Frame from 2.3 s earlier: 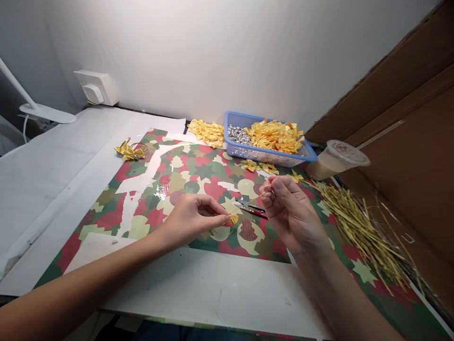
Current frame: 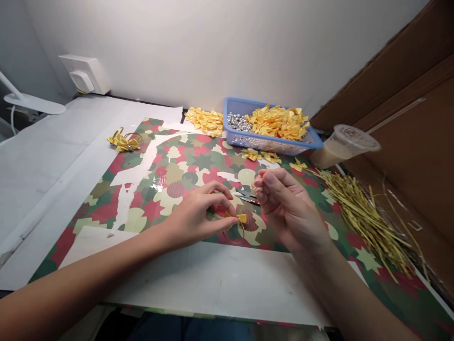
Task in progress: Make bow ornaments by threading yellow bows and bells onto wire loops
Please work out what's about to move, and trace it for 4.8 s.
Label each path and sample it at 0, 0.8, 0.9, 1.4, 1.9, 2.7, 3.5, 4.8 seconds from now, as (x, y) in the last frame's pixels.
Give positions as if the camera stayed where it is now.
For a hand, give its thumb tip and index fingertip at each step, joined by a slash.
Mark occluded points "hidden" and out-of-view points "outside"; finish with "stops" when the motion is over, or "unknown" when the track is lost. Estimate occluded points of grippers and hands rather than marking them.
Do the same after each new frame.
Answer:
yellow bow ornament with bell and wire loop: (240, 220) (235, 216) (236, 216) (236, 216) (234, 220) (234, 223) (224, 216) (222, 212)
black and red thread snips: (248, 198) (248, 198) (248, 198) (248, 198) (248, 198) (248, 198) (252, 199) (261, 192)
left hand: (237, 219)/(234, 218) (233, 215)/(231, 217) (233, 216)/(231, 216) (228, 211)/(232, 215) (228, 217)/(231, 212) (237, 226)/(243, 217) (230, 220)/(235, 204) (228, 214)/(230, 196)
right hand: (267, 175)/(263, 176) (267, 176)/(266, 177) (266, 176)/(264, 177) (281, 170)/(274, 170) (268, 171)/(264, 173) (251, 172)/(251, 173) (255, 201)/(256, 202) (266, 189)/(254, 192)

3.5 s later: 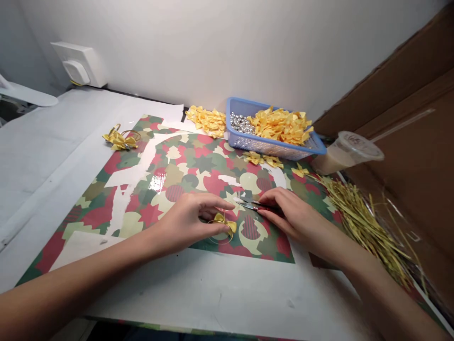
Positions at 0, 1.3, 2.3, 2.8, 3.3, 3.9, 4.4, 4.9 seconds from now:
yellow bow ornament with bell and wire loop: (226, 224) (224, 219) (229, 229) stops
black and red thread snips: (255, 206) (267, 201) (242, 230) stops
left hand: (233, 228)/(238, 210) (230, 221)/(232, 202) (235, 233)/(239, 209) (234, 234)/(240, 211) (235, 237)/(242, 213) stops
right hand: (258, 208)/(258, 208) (272, 197)/(258, 198) (251, 232)/(244, 235) (253, 234)/(248, 239) stops

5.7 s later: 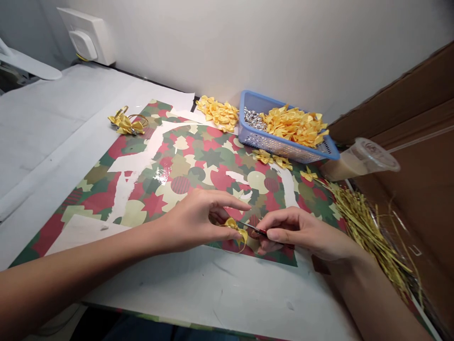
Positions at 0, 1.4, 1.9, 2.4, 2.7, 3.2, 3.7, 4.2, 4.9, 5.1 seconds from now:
yellow bow ornament with bell and wire loop: (236, 228) (246, 204) (251, 206) (247, 197) (245, 192) (248, 237) (257, 237) (261, 223) (249, 197) (250, 198)
black and red thread snips: (255, 229) (307, 194) stops
left hand: (239, 236)/(249, 211) (244, 211)/(245, 187) (248, 211)/(251, 206) (235, 201)/(230, 208) (231, 196)/(227, 206) (248, 202)/(241, 193) (253, 256)/(258, 229) (260, 227)/(248, 215) (255, 204)/(240, 197) (258, 208)/(246, 203)
right hand: (265, 233)/(258, 237) (262, 210)/(258, 211) (265, 216)/(264, 221) (257, 212)/(265, 207) (262, 209)/(270, 213) (254, 212)/(263, 208) (265, 209)/(270, 206) (279, 198)/(272, 190) (263, 204)/(258, 199) (260, 206)/(258, 199)

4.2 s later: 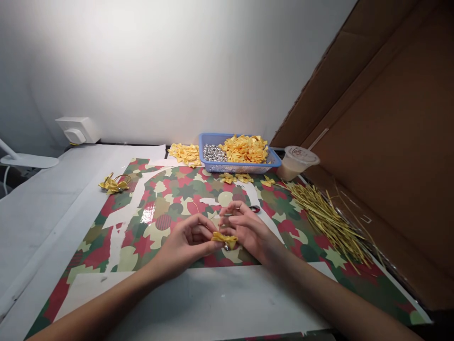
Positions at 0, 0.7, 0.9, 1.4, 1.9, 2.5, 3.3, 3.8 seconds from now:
yellow bow ornament with bell and wire loop: (225, 240) (212, 222) (214, 223) (214, 226) (211, 237) (214, 227) (186, 209) (58, 203)
left hand: (224, 243)/(216, 236) (216, 226)/(209, 223) (217, 228)/(214, 226) (217, 223)/(215, 231) (213, 222)/(217, 231) (210, 221)/(208, 214) (194, 212)/(190, 203) (83, 194)/(79, 194)
right hand: (229, 217)/(230, 211) (220, 225)/(220, 222) (218, 227)/(221, 221) (219, 230)/(222, 225) (221, 228)/(215, 221) (223, 224)/(225, 223) (228, 212)/(229, 205) (225, 219)/(225, 211)

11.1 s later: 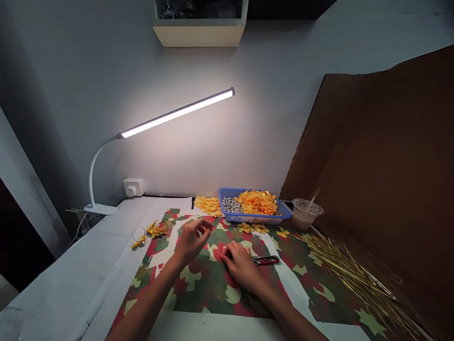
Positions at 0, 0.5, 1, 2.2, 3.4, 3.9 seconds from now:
left hand: (208, 229)/(212, 231) (223, 253)/(229, 246) (224, 254)/(225, 254) (223, 246)/(227, 246) (228, 250)/(226, 257) (227, 250)/(224, 258)
right hand: (223, 254)/(225, 260) (224, 244)/(226, 250) (224, 248)/(226, 251) (229, 247)/(222, 246) (227, 250)/(231, 254) (225, 250)/(228, 250)

